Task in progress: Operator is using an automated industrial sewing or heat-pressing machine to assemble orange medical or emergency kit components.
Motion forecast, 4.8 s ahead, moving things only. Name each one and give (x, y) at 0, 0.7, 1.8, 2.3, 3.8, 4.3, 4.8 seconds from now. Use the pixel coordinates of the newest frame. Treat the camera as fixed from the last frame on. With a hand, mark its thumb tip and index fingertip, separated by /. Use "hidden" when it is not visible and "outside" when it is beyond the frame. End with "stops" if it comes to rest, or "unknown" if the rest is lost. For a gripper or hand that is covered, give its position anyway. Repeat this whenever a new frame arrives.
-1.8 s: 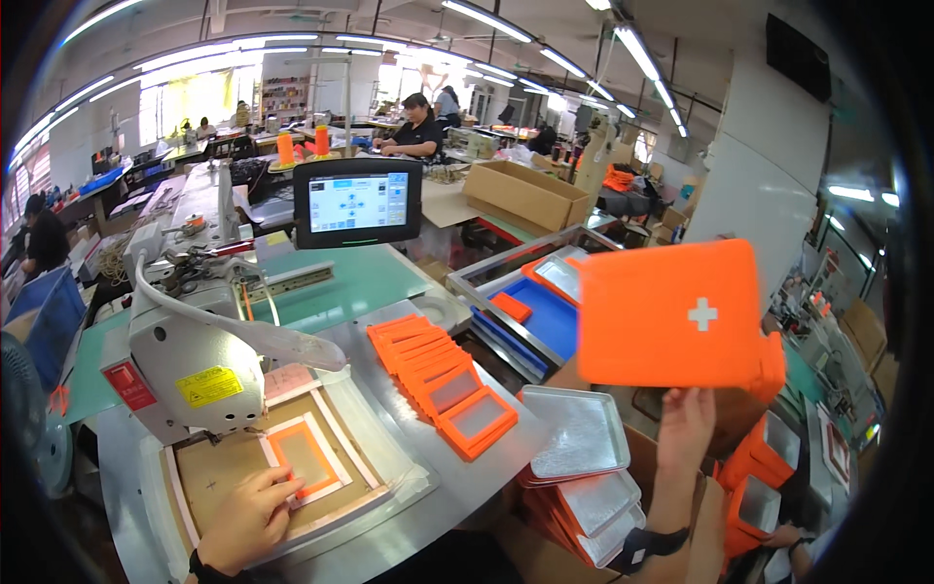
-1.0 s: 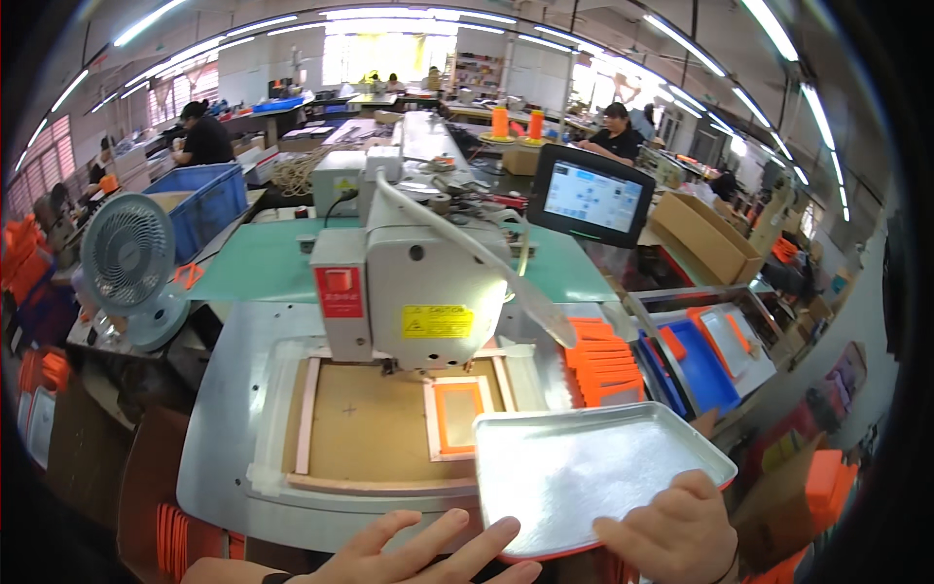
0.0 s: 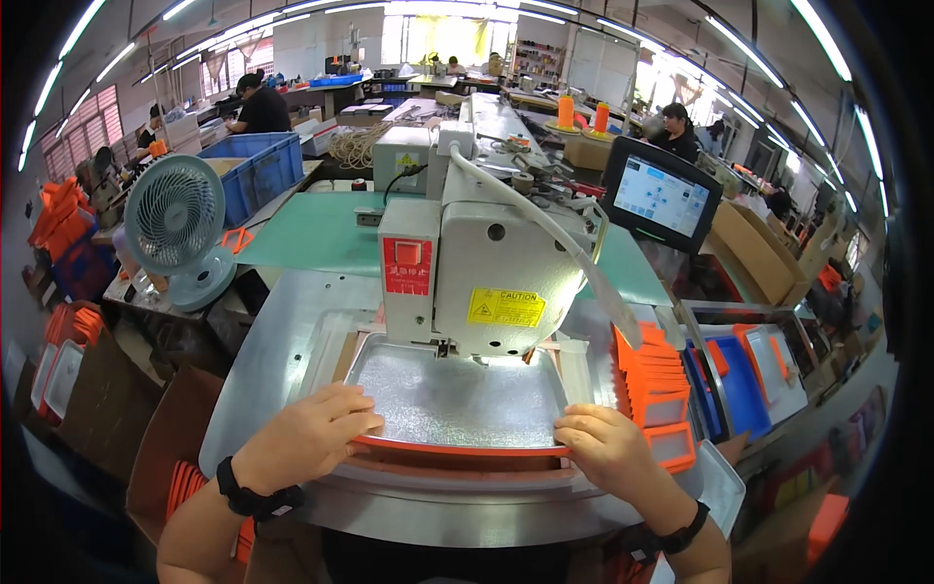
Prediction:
orange first-aid case panel with silver lining: (458, 399) (455, 414) (468, 407) (470, 405) (453, 411) (457, 413) (436, 409)
left hand: (356, 443)/(378, 423) (371, 468)/(393, 450) (429, 488)/(457, 411) (418, 489)/(442, 413) (446, 480)/(476, 429) (450, 481)/(479, 429) (430, 481)/(460, 428)
right hand: (566, 449)/(562, 436) (557, 477)/(551, 453) (555, 476)/(556, 467) (543, 400)/(540, 385) (553, 446)/(545, 371) (554, 446)/(547, 371) (537, 449)/(530, 374)

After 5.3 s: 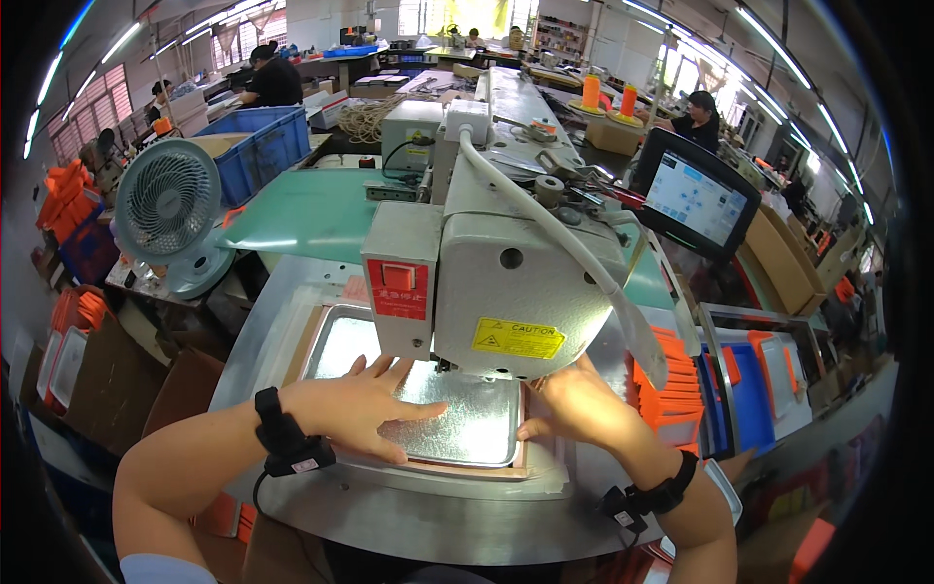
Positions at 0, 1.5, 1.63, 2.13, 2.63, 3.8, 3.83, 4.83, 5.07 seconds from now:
orange first-aid case panel with silver lining: (423, 394) (474, 391) (476, 390) (457, 419) (436, 410) (187, 387) (179, 384) (238, 376) (266, 300)
left hand: (401, 462)/(443, 412) (460, 413)/(454, 369) (461, 413)/(455, 360) (450, 479)/(450, 403) (333, 395)/(340, 355) (192, 465)/(200, 438) (181, 465)/(191, 437) (224, 403)/(238, 371) (273, 379)/(279, 334)
right hand: (520, 438)/(524, 380) (555, 390)/(559, 337) (560, 386)/(555, 325) (553, 449)/(563, 387) (539, 430)/(546, 392) (448, 480)/(435, 461) (447, 484)/(436, 469) (493, 424)/(496, 419) (537, 363)/(538, 365)

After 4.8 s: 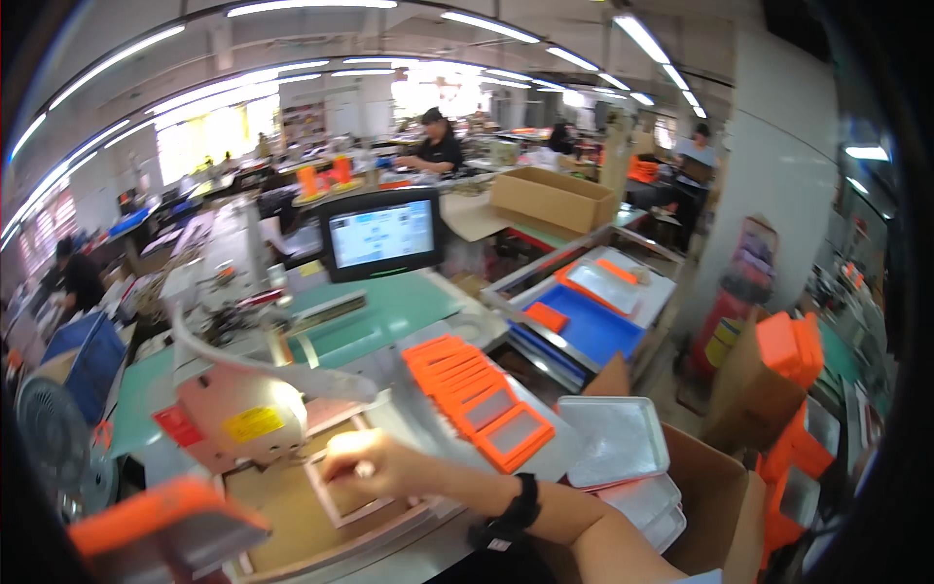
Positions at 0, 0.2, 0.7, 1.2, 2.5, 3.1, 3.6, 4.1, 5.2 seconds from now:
orange first-aid case panel with silver lining: (168, 534) (151, 469) (193, 473) (159, 500) (156, 529) (152, 538) hidden outside hidden
left hand: (171, 557)/(166, 531) (183, 521)/(172, 491) (221, 521)/(196, 506) (177, 535)/(174, 519) (197, 535)/(226, 504) (182, 544)/(205, 507) unknown
right hand: (335, 484)/(335, 479) (340, 425)/(343, 426) (348, 422)/(352, 424) (339, 460)/(346, 461) (349, 548)/(343, 543) (349, 544)/(342, 542) (353, 537)/(347, 537) (358, 530)/(354, 531) (556, 432)/(546, 409)

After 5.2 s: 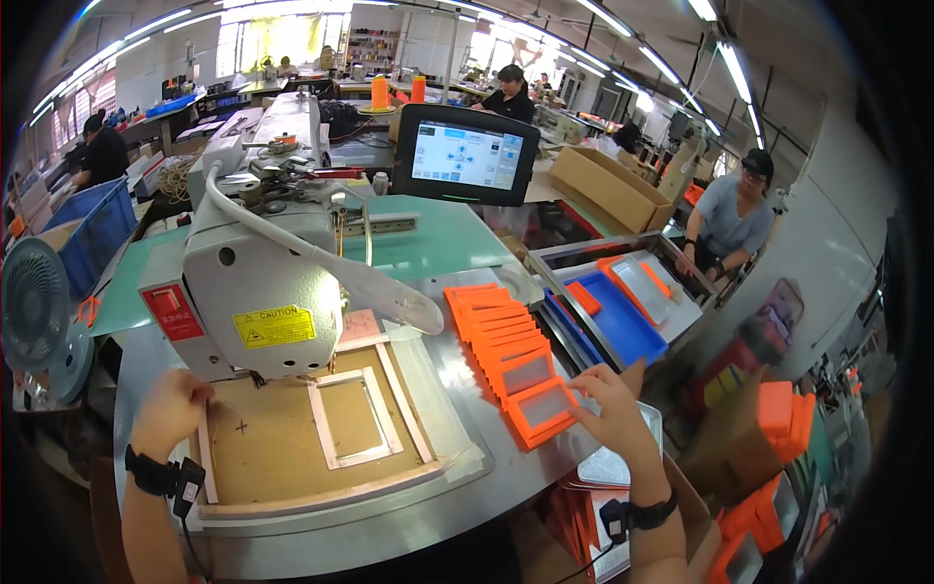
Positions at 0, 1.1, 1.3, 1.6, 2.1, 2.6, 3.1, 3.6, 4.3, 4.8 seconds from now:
orange-framed clear window pocket: (544, 409) (490, 389) (457, 389) (380, 404) (353, 416) (352, 416) (354, 415) (355, 416) (347, 419) (344, 415)
left hand: (199, 398)/(202, 389) (307, 460)/(319, 438) (305, 457)/(317, 433) (311, 457)/(321, 424) (319, 459)/(327, 415) (344, 460)/(339, 411) (331, 457)/(344, 417) (334, 471)/(357, 446) (312, 473)/(342, 446) (295, 462)/(326, 438)
right hand: (568, 414)/(565, 388) (515, 386)/(522, 397) (484, 387)/(478, 384) (403, 405)/(394, 358) (378, 422)/(364, 373) (380, 405)/(370, 378) (384, 396)/(369, 374) (400, 442)/(371, 383) (611, 456)/(615, 446) (608, 486)/(604, 482)

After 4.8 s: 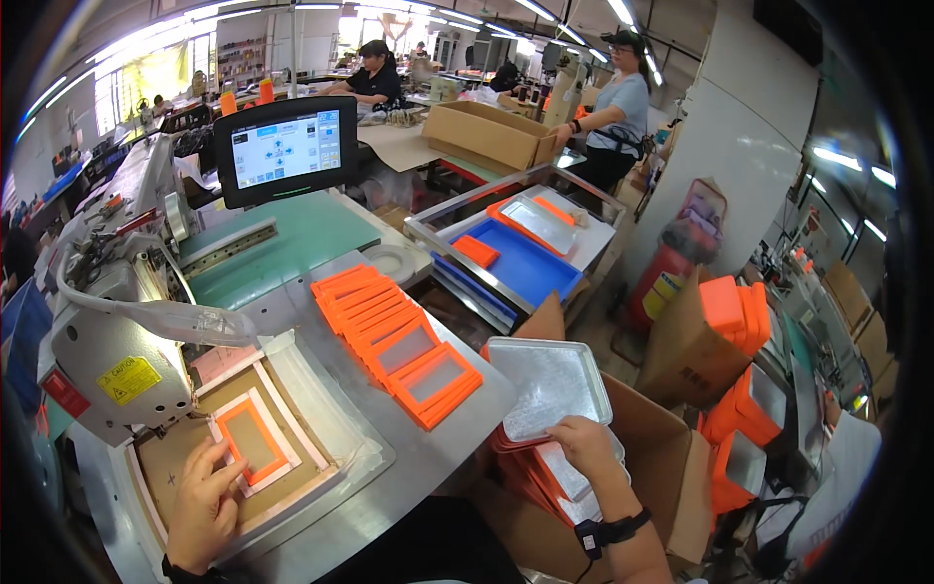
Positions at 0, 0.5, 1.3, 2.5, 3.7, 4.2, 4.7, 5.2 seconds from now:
orange first-aid case panel with silver lining: (547, 388) (559, 372) (589, 291) (109, 531) (165, 482) (181, 476) (187, 475) (194, 469)
orange-framed clear window pocket: (252, 441) (251, 442) (253, 441) (211, 514) hidden hidden hidden hidden
left hand: (225, 498)/(241, 468) (232, 495)/(245, 472) (232, 499)/(244, 472) (156, 539)/(121, 502) (187, 546)/(189, 532) (203, 553)/(206, 538) (224, 556)/(209, 531) (232, 523)/(211, 456)
right hand: (555, 437)/(550, 434) (586, 413)/(584, 408) (665, 327)/(656, 320) (323, 376)/(302, 355) (329, 459)/(315, 450) (338, 464)/(325, 462) (335, 473)/(324, 466) (333, 476)/(331, 470)

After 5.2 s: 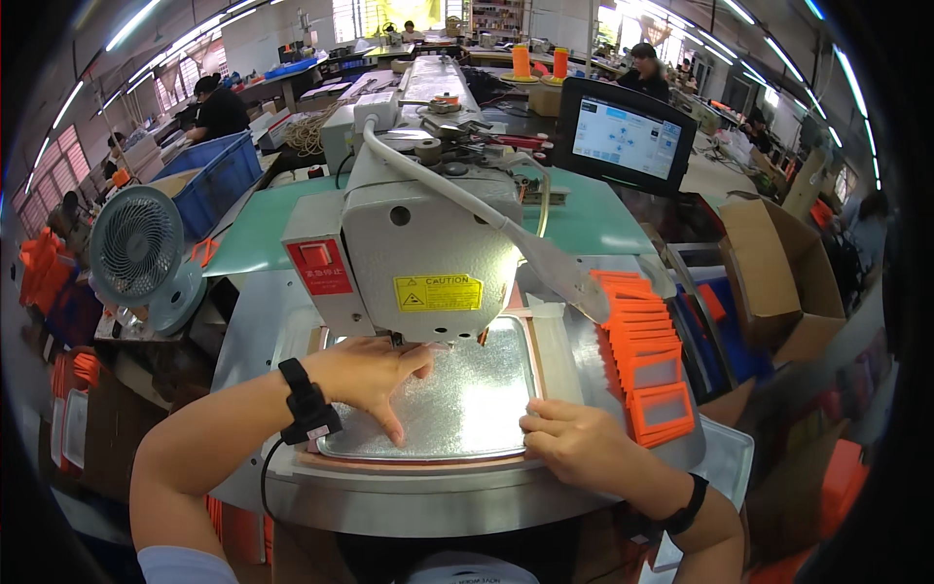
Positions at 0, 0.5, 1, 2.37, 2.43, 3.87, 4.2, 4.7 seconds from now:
orange first-aid case panel with silver lining: (430, 394) (445, 391) (456, 389) (448, 387) (451, 383) (433, 396) stops
left hand: (397, 443)/(415, 375) (400, 467)/(428, 382) unknown
right hand: (538, 451)/(541, 445) (536, 451)/(541, 446) (523, 361)/(519, 359) (531, 421)/(540, 381) (534, 421)/(540, 381) (543, 434)/(529, 354) stops

